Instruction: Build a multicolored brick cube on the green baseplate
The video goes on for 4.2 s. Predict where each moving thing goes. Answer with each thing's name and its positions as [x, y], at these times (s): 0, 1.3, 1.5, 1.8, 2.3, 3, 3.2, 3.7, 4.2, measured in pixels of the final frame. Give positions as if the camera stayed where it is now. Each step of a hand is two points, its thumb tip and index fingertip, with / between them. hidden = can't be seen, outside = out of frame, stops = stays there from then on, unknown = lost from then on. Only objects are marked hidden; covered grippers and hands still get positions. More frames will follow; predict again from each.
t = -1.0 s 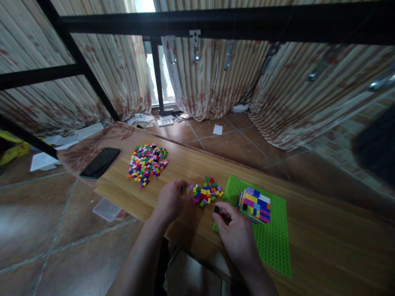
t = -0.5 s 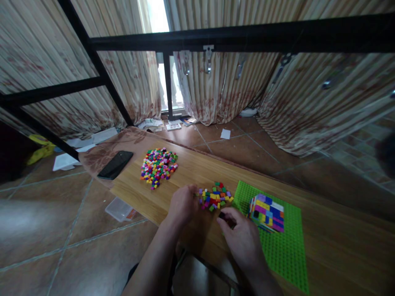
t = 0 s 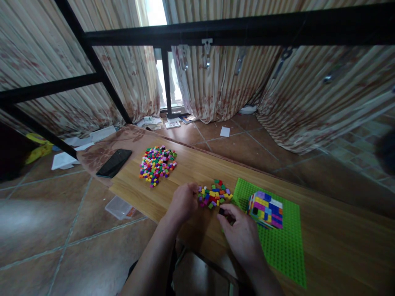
small black brick: [221, 211] [221, 212] [221, 211] [224, 210] [229, 202] [243, 204] [243, 206] [237, 209] [253, 211]
small lime green brick: hidden hidden hidden hidden hidden [240, 200] [240, 204] [235, 206] [249, 209]
left hand: [194, 195]/[200, 194] [167, 171]/[169, 170] [179, 174]/[180, 171] [200, 193]/[203, 192] [209, 196]/[216, 193] [245, 207]/[243, 199] [246, 211]/[244, 202] [244, 211]/[238, 202] [251, 210]/[243, 200]
right hand: [221, 213]/[218, 210] [221, 214]/[217, 212] [221, 213]/[217, 211] [223, 212]/[220, 208] [229, 207]/[226, 198] [241, 208]/[241, 202] [241, 209]/[240, 204] [236, 212]/[232, 207] [252, 213]/[249, 207]

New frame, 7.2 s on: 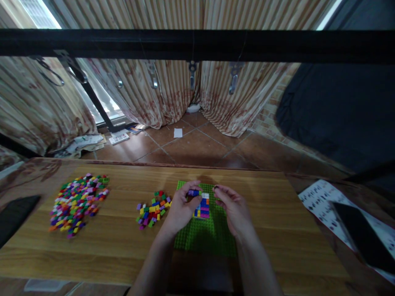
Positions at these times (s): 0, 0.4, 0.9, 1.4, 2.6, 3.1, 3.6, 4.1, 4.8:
small black brick: [215, 188] [215, 189] [209, 191] [204, 194] stops
left hand: [202, 197]/[202, 184] [202, 199]/[205, 192] [199, 191]/[203, 187] [196, 188]/[201, 184] [206, 191]/[204, 187] [207, 193]/[205, 189] [207, 192]/[205, 188] [197, 188]/[201, 185] [178, 192]/[188, 191]
right hand: [216, 189]/[216, 188] [215, 189]/[215, 188] [208, 195]/[209, 189] [203, 198]/[202, 191] [203, 199]/[203, 190] [208, 197]/[208, 192] [209, 195]/[207, 191] [209, 194]/[207, 192] [213, 192]/[209, 192]

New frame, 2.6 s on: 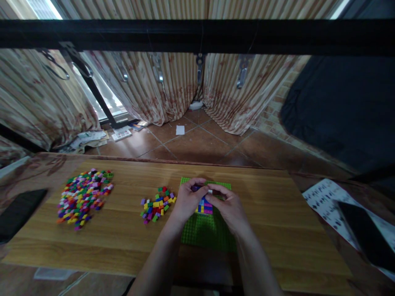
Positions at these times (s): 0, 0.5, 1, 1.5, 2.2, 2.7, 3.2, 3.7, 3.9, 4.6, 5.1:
left hand: [209, 188]/[208, 183] [210, 189]/[209, 185] [210, 188]/[209, 185] [200, 184]/[204, 181] [181, 188]/[192, 187] [195, 194]/[196, 186] [198, 196]/[195, 187] [199, 198]/[194, 187] [199, 197]/[194, 187] [199, 197]/[195, 188] [191, 194]/[188, 186]
right hand: [206, 195]/[207, 186] [211, 194]/[211, 188] [212, 192]/[210, 188] [212, 191]/[210, 188] [216, 189]/[212, 189] [217, 195]/[211, 192] stops

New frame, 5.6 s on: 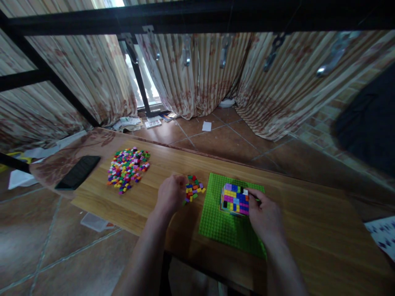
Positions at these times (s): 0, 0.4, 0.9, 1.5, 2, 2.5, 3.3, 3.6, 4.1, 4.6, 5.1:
small yellow brick: hidden hidden hidden hidden [217, 185] [229, 192] [234, 193] [243, 192] [245, 188] stops
left hand: [182, 186]/[186, 188] [184, 188]/[189, 188] [196, 191]/[201, 190] [200, 192]/[206, 190] [220, 188]/[222, 186] [234, 199]/[237, 194] [234, 196]/[235, 196] [231, 193]/[233, 193] [224, 191]/[223, 184] [226, 194]/[227, 188] [226, 195]/[228, 189]
right hand: [250, 195]/[244, 191] [251, 195]/[244, 191] [250, 195]/[244, 192] [250, 195]/[244, 191] [249, 193]/[246, 186] [233, 199]/[229, 188] [234, 198]/[232, 193] [246, 196]/[244, 189] [251, 190]/[246, 189] [250, 188]/[244, 189] [247, 187]/[245, 188]

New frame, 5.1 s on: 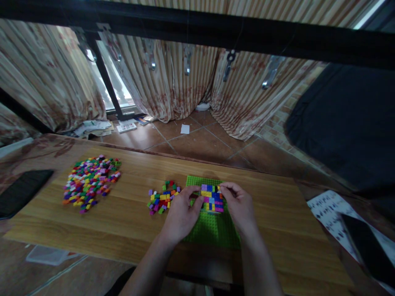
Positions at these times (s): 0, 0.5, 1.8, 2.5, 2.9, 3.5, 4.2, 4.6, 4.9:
left hand: [203, 197]/[204, 191] [203, 197]/[204, 191] [204, 197]/[204, 190] [203, 197]/[203, 189] [203, 197]/[202, 189] [202, 198]/[202, 190] [203, 197]/[204, 192] [205, 197]/[205, 193] [190, 194]/[195, 192]

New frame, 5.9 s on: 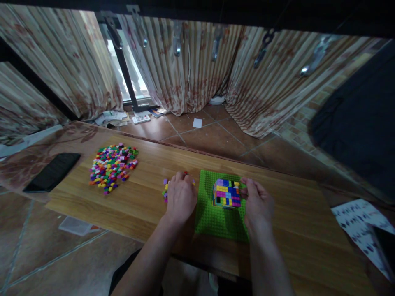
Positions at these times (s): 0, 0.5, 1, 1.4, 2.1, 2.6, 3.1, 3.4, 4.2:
small yellow brick: hidden [221, 186] [247, 184] [241, 185] [237, 185] stops
left hand: [191, 184]/[193, 184] [218, 190]/[223, 185] [216, 189]/[219, 180] stops
right hand: [249, 179]/[243, 179] [223, 191]/[223, 185] [246, 186]/[246, 185] [245, 186]/[241, 185] [239, 186]/[236, 185] [246, 179]/[238, 180] [236, 179]/[230, 180] [235, 179]/[230, 181] [245, 176]/[232, 179]

